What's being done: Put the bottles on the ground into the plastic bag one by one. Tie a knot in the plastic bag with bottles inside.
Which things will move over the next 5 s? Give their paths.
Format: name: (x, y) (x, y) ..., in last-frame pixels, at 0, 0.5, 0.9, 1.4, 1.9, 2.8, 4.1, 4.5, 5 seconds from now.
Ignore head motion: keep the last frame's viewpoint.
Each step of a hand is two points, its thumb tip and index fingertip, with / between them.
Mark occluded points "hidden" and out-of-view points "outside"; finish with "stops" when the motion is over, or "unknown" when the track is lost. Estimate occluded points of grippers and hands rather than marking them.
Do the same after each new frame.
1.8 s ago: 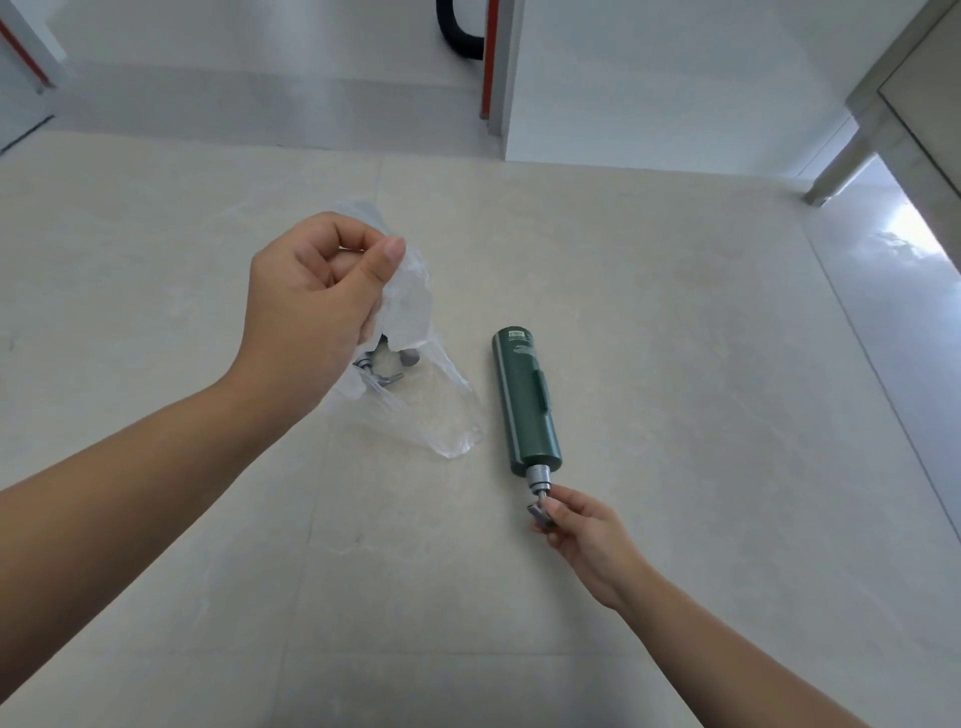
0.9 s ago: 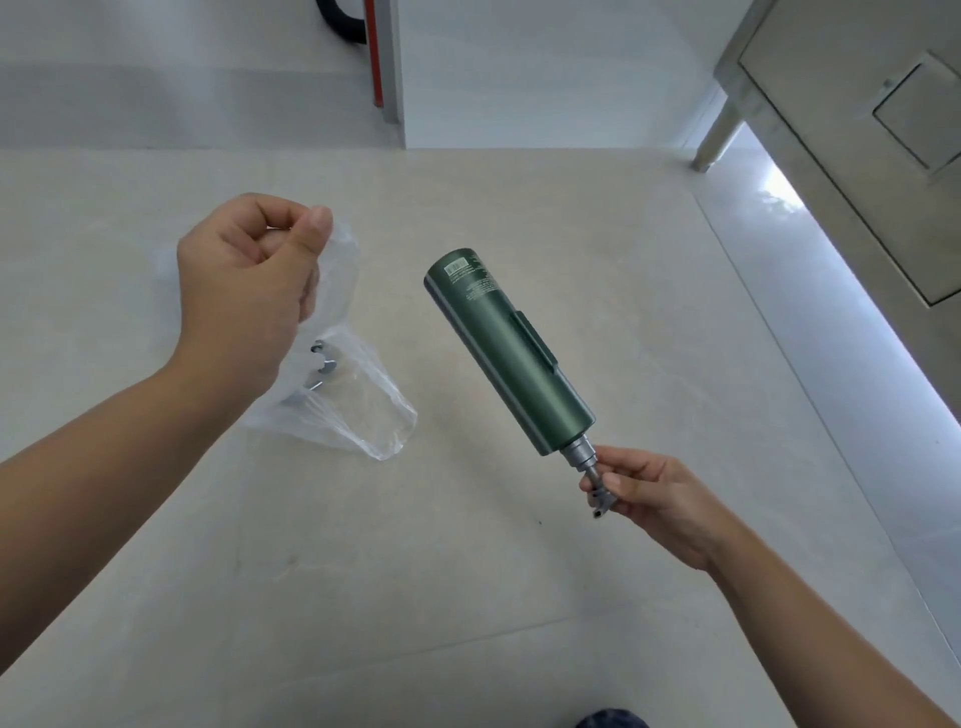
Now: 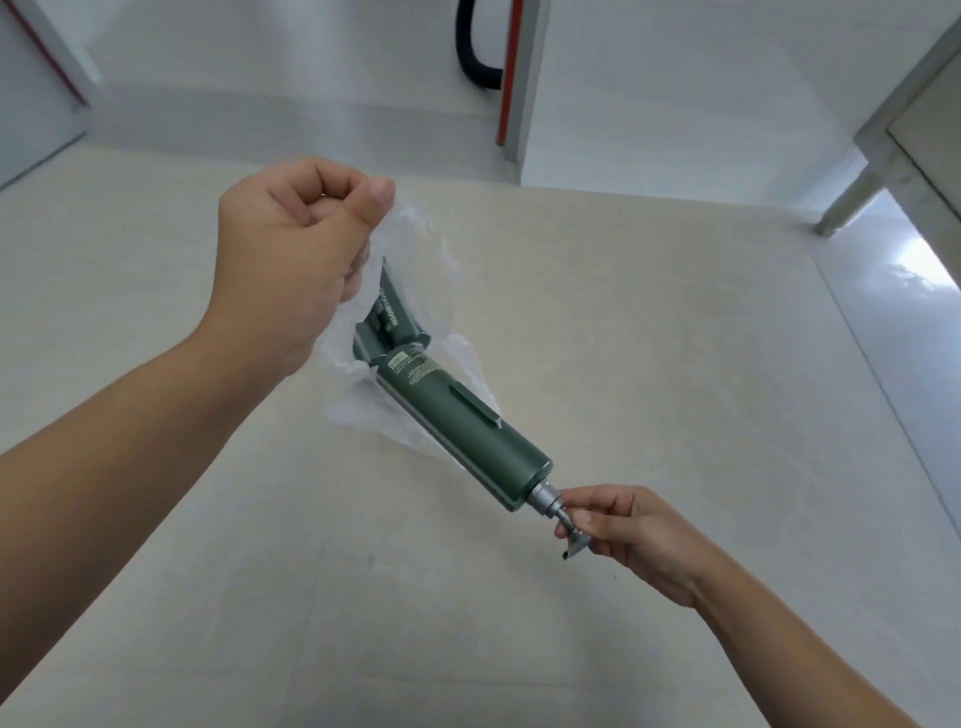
green pump bottle: (468, 432) (331, 356) (308, 306) (300, 284) (317, 294) (320, 333) (288, 325) hidden hidden
translucent plastic bag: (398, 333) (322, 302) (307, 285) (261, 282) (268, 305) (340, 363) (348, 305) (410, 361) (430, 430)
left hand: (382, 176)/(377, 206) (268, 115)/(264, 151) (258, 104)/(248, 142) (205, 122)/(203, 158) (229, 165)/(217, 193) (282, 209)/(278, 242) (177, 32)/(178, 73) outside (268, 59)/(328, 122)
right hand: (564, 525)/(544, 511) (426, 440)/(409, 436) (382, 381)/(373, 374) (374, 350)/(371, 343) (387, 352)/(389, 348) (498, 421)/(499, 414) (498, 275)/(481, 276) (460, 12)/(432, 11) (481, 141)/(475, 150)

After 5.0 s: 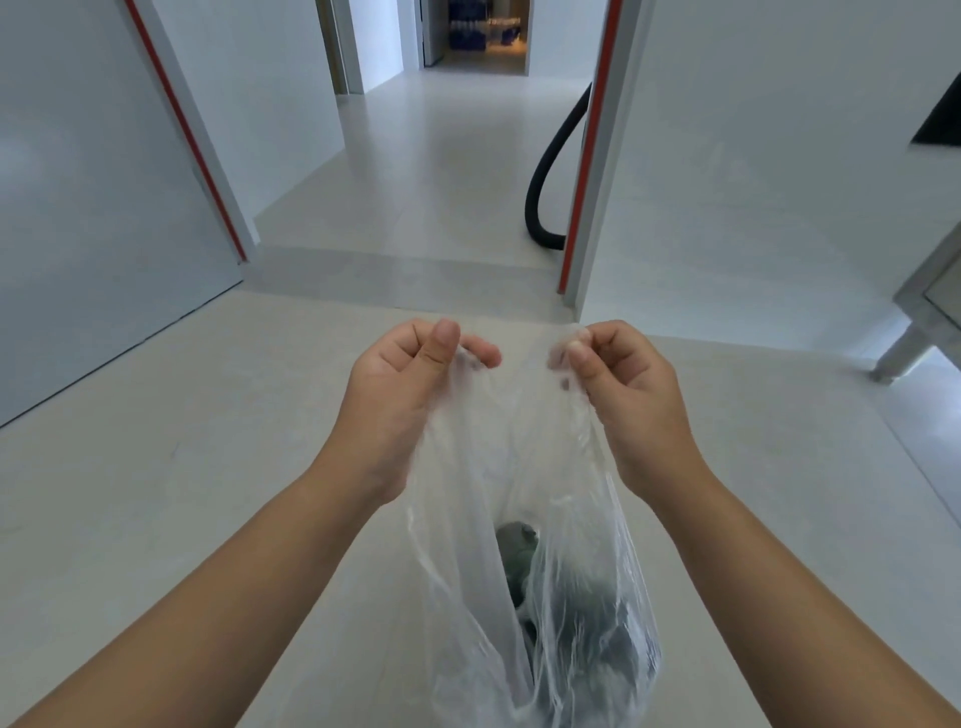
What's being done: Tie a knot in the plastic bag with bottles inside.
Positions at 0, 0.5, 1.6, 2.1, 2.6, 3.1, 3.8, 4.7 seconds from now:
translucent plastic bag: (529, 563) (549, 570) (528, 581) (515, 589) (513, 601) (516, 610) (498, 596) (507, 601)
left hand: (456, 324)/(481, 351) (498, 347)/(483, 394) (543, 418)/(528, 397) (535, 416)/(505, 415) (537, 424)/(513, 423) (545, 477)/(527, 473) (533, 454)/(519, 452) (545, 447)/(547, 457)
right hand: (568, 347)/(565, 354) (581, 347)/(581, 362) (529, 411)/(534, 408) (525, 426)/(515, 421) (531, 435)/(534, 430) (557, 414)/(560, 429) (553, 421)/(570, 423) (569, 424)/(578, 423)

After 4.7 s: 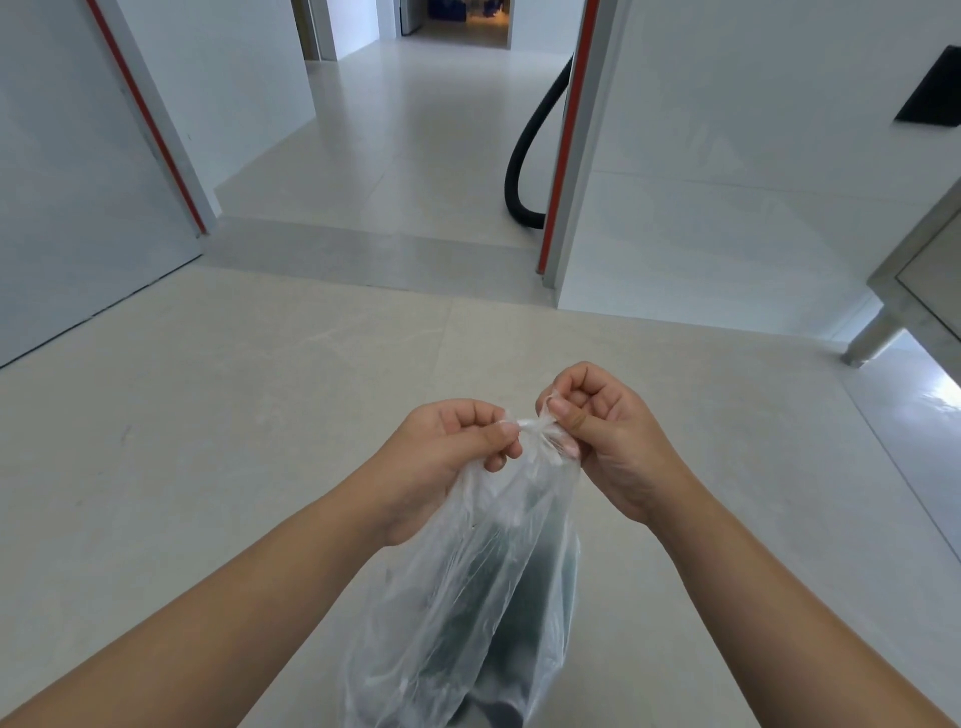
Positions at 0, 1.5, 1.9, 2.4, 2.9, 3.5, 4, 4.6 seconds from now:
translucent plastic bag: (473, 597) (518, 526) (506, 526) (500, 516) (492, 515) (490, 514) (491, 534) (498, 532)
left hand: (517, 430)/(519, 440) (413, 415)/(418, 418) (374, 428)/(381, 431) (358, 435)/(366, 435) (338, 437)/(347, 439) (387, 380)/(398, 390) (460, 385)/(461, 394) (508, 394)/(503, 395)
right hand: (543, 404)/(553, 403) (640, 458)/(647, 442) (658, 457)/(672, 449) (667, 456)/(671, 438) (656, 450)/(650, 427) (613, 400)/(604, 396) (549, 381)/(532, 387) (509, 410)/(507, 384)

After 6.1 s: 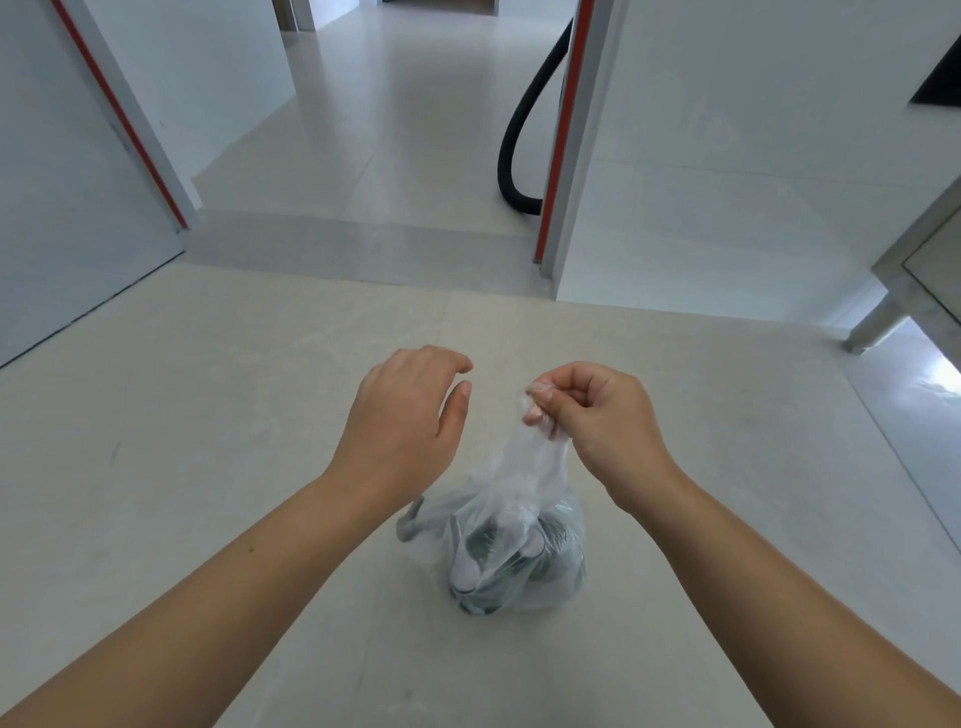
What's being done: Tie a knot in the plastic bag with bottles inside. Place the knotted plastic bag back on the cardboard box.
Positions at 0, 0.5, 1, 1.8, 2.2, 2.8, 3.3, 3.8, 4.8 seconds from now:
translucent plastic bag: (508, 534) (522, 450) hidden hidden hidden hidden hidden hidden hidden
left hand: (463, 383)/(464, 376) (463, 344)/(456, 348) unknown
right hand: (529, 383)/(526, 393) (586, 361)/(579, 362) outside unknown

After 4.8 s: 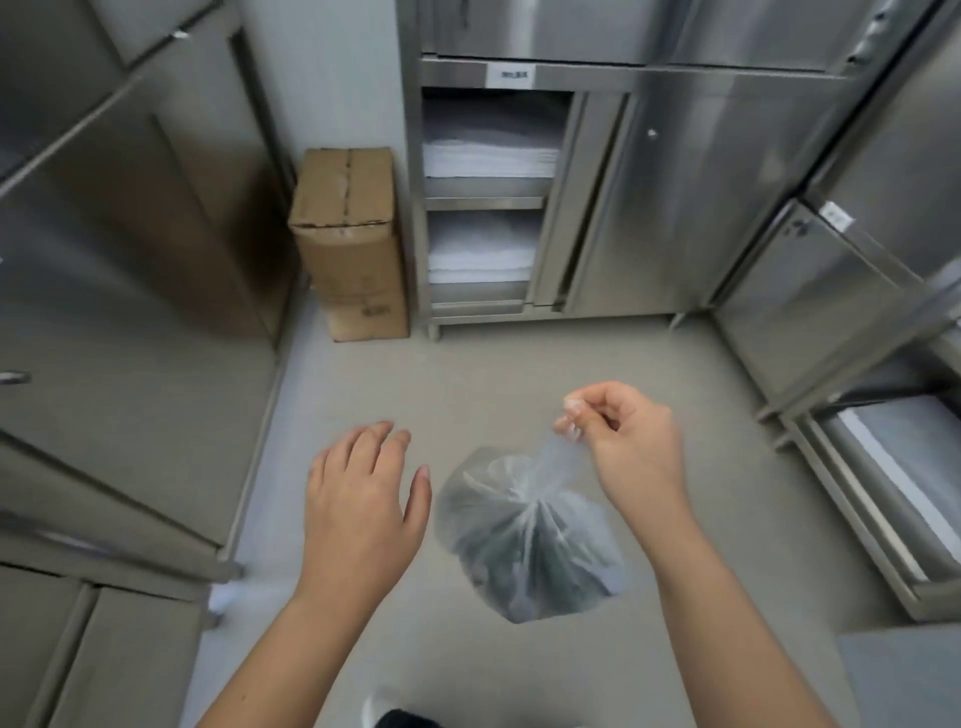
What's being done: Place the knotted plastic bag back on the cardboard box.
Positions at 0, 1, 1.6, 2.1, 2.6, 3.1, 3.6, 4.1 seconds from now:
translucent plastic bag: (529, 528) (373, 220) (350, 142) (316, 92) (297, 52) (305, 61) (340, 97) (351, 117)
left hand: (416, 468)/(399, 451) (309, 207)/(302, 218) (303, 131)/(299, 137) (279, 80)/(280, 88) (267, 44)/(264, 43) (278, 50)/(274, 49) (303, 62)/(300, 65) (319, 74)/(317, 79)
right hand: (569, 401)/(566, 412) (373, 172)/(363, 167) (358, 104)/(349, 93) (329, 60)/(319, 55) (301, 21)/(294, 11) (314, 33)/(309, 28) (362, 77)/(359, 76) (375, 104)/(374, 106)

